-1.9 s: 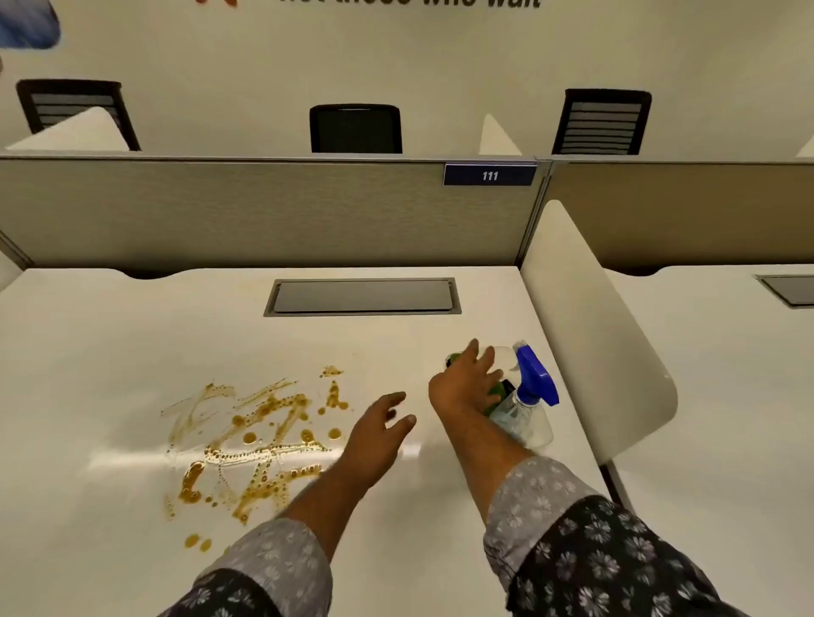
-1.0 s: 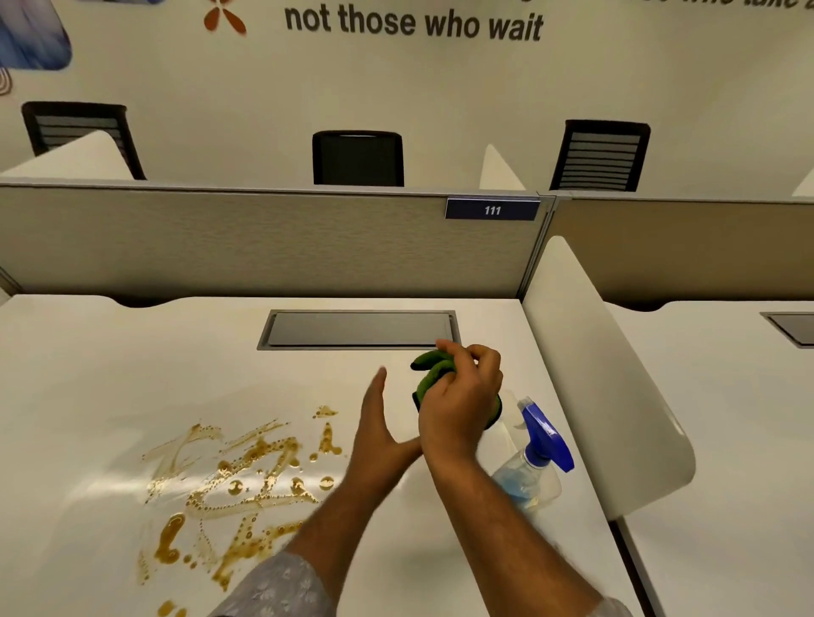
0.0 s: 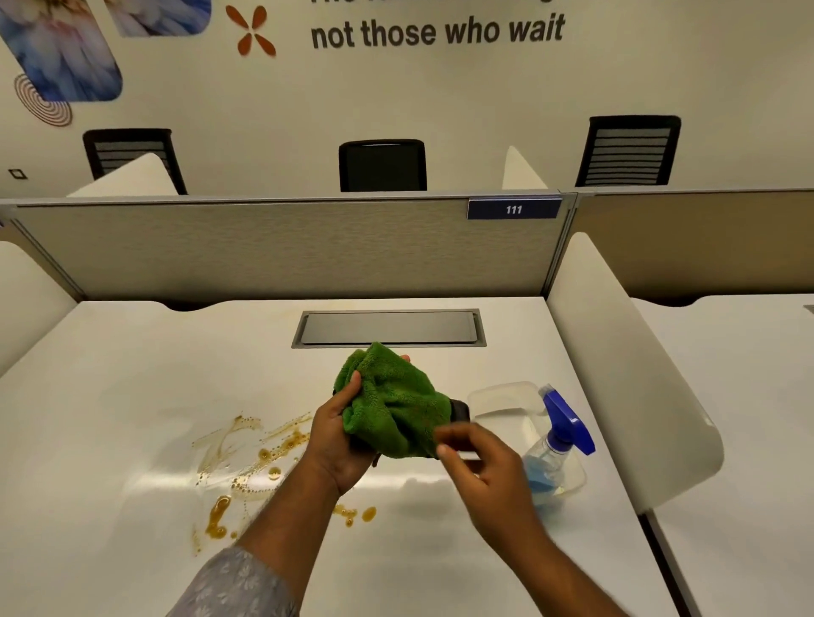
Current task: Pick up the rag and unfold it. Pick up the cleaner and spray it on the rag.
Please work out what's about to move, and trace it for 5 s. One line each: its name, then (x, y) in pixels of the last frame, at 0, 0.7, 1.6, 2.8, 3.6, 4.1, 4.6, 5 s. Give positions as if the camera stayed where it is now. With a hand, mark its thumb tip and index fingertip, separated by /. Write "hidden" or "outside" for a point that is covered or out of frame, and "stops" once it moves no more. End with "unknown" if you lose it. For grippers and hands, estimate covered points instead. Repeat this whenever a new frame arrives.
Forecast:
green rag with black trim: (394, 405) (448, 452) (440, 428) (441, 426) (453, 438) (447, 447) (426, 461) (430, 473)
clear spray bottle with blue nozzle: (551, 453) (552, 461) (565, 521) (564, 531) (553, 515) (593, 485) (602, 498) (587, 494)
left hand: (363, 374)/(391, 365) (416, 407)/(447, 392) (415, 389)/(445, 368) (416, 387)/(444, 366) (437, 398)/(464, 379) (418, 408)/(447, 387) (395, 428)/(419, 404) (394, 439)/(421, 417)
right hand: (451, 453)/(446, 443) (528, 439)/(548, 401) (518, 442)/(522, 453) (527, 463)/(533, 453) (524, 469)/(526, 452) (622, 430)/(611, 413) (637, 442)/(634, 434) (599, 466)/(625, 439)

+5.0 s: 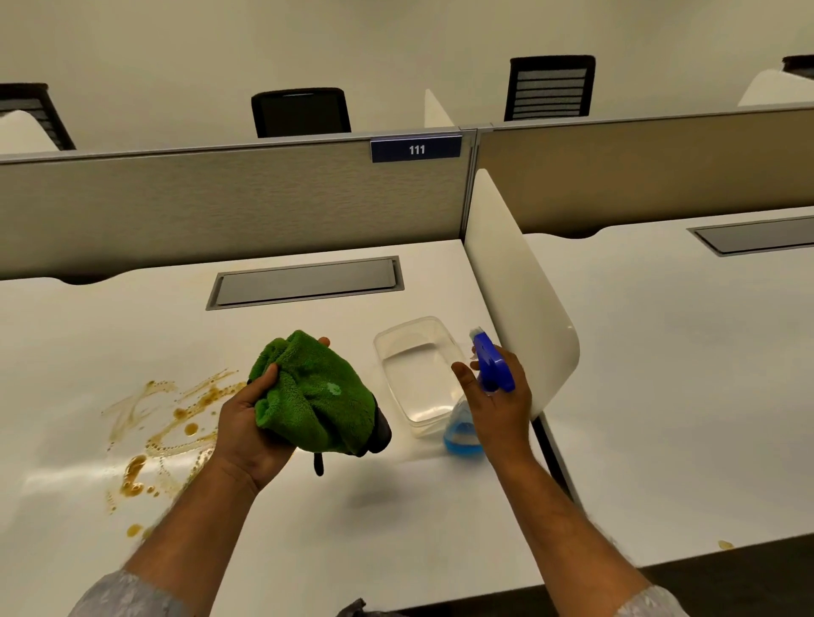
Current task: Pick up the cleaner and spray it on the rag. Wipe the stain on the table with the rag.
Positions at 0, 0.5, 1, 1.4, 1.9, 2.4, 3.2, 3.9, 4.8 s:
green rag with black trim: (318, 397) (287, 435) (138, 567) (128, 578) (148, 500) (251, 456) (164, 510) (124, 437) (269, 371)
left hand: (278, 369)/(306, 347) (248, 395)/(286, 374) (93, 494)/(170, 472) (110, 492)/(141, 480) (89, 423)/(116, 424) (60, 433)/(57, 413) (51, 436)/(60, 411) stops
right hand: (458, 366)/(487, 343) (357, 466)/(389, 422) (139, 599)/(164, 555) (116, 614)/(146, 544) (152, 529)/(168, 483) (250, 486)/(258, 450) (90, 570)/(139, 516) (87, 480)/(100, 442) (243, 408)/(272, 383)

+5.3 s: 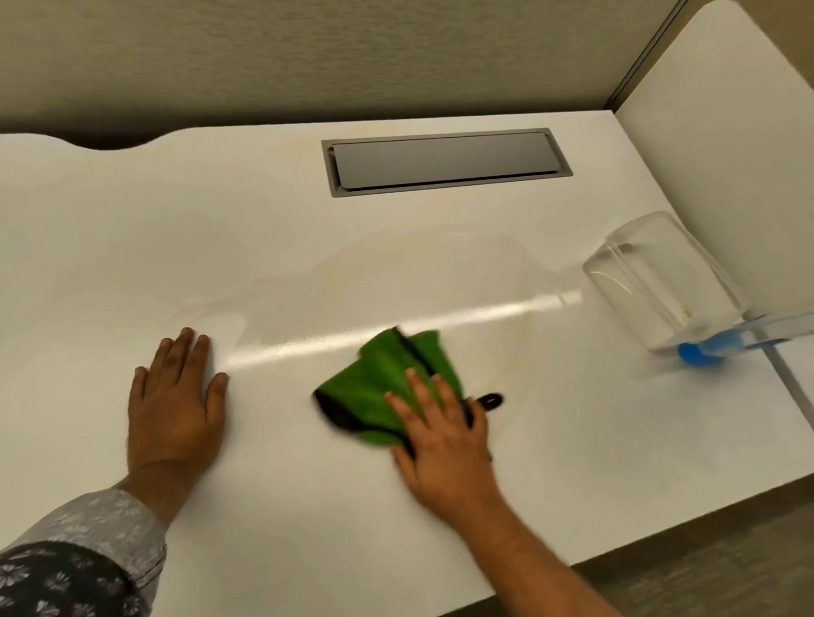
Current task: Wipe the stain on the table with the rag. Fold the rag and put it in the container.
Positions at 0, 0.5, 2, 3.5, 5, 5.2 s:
green rag with black trim: (392, 384) (549, 295) (326, 413) (464, 414) (680, 298) (685, 297)
left hand: (214, 375)/(197, 340) (216, 376)/(198, 341) (215, 376)/(196, 340) (424, 407)/(384, 324) (651, 259)/(596, 174) (660, 322)/(579, 207)
right hand: (394, 443)/(395, 392) (521, 338)/(539, 310) (319, 472)/(314, 436) (519, 408)/(510, 373) (719, 312)/(655, 285) (723, 302)/(675, 265)

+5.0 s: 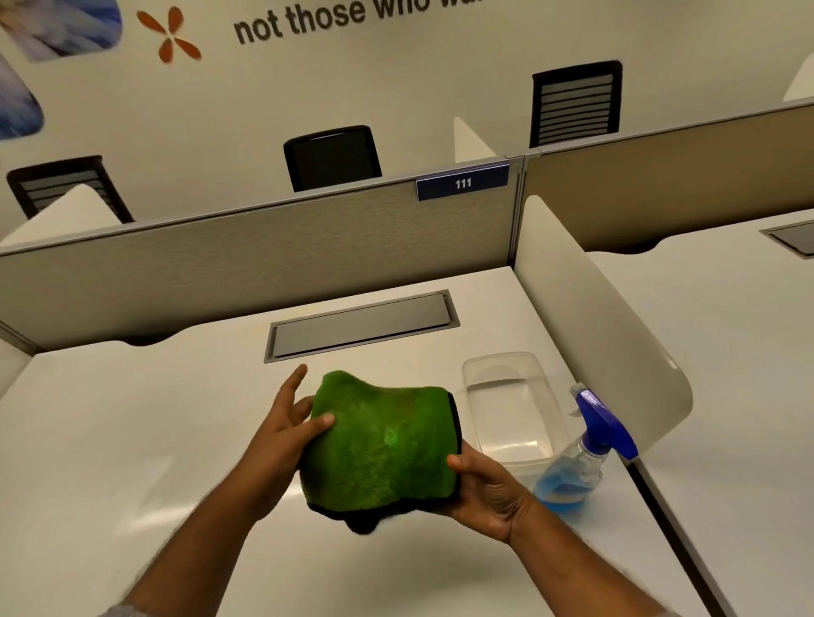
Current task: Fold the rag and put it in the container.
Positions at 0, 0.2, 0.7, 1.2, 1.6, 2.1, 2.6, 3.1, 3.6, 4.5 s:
green rag with black trim: (382, 448) (387, 447) (379, 432) (400, 414) (426, 392) (484, 371) (486, 386) (493, 396) stops
clear spray bottle with blue nozzle: (582, 463) (582, 463) (582, 463) (582, 463) (582, 463) (582, 463) (582, 463) (582, 463) (582, 463) (558, 417)
left hand: (337, 420)/(308, 363) (345, 469)/(315, 381) (333, 412)/(347, 383) (342, 378)/(363, 375) (400, 391)/(395, 351) (468, 380)/(450, 352) (484, 384)/(464, 363) (450, 451)/(451, 436) (531, 506)/(525, 472) (546, 453)/(533, 420)
right hand: (430, 459)/(413, 433) (425, 450)/(415, 417) (436, 418)/(431, 384) (467, 428)/(455, 384) (475, 396)/(482, 372) (529, 360)/(553, 351) (508, 392)/(519, 373) (465, 461)/(477, 431) (550, 520)/(571, 507) (552, 463)/(579, 420)

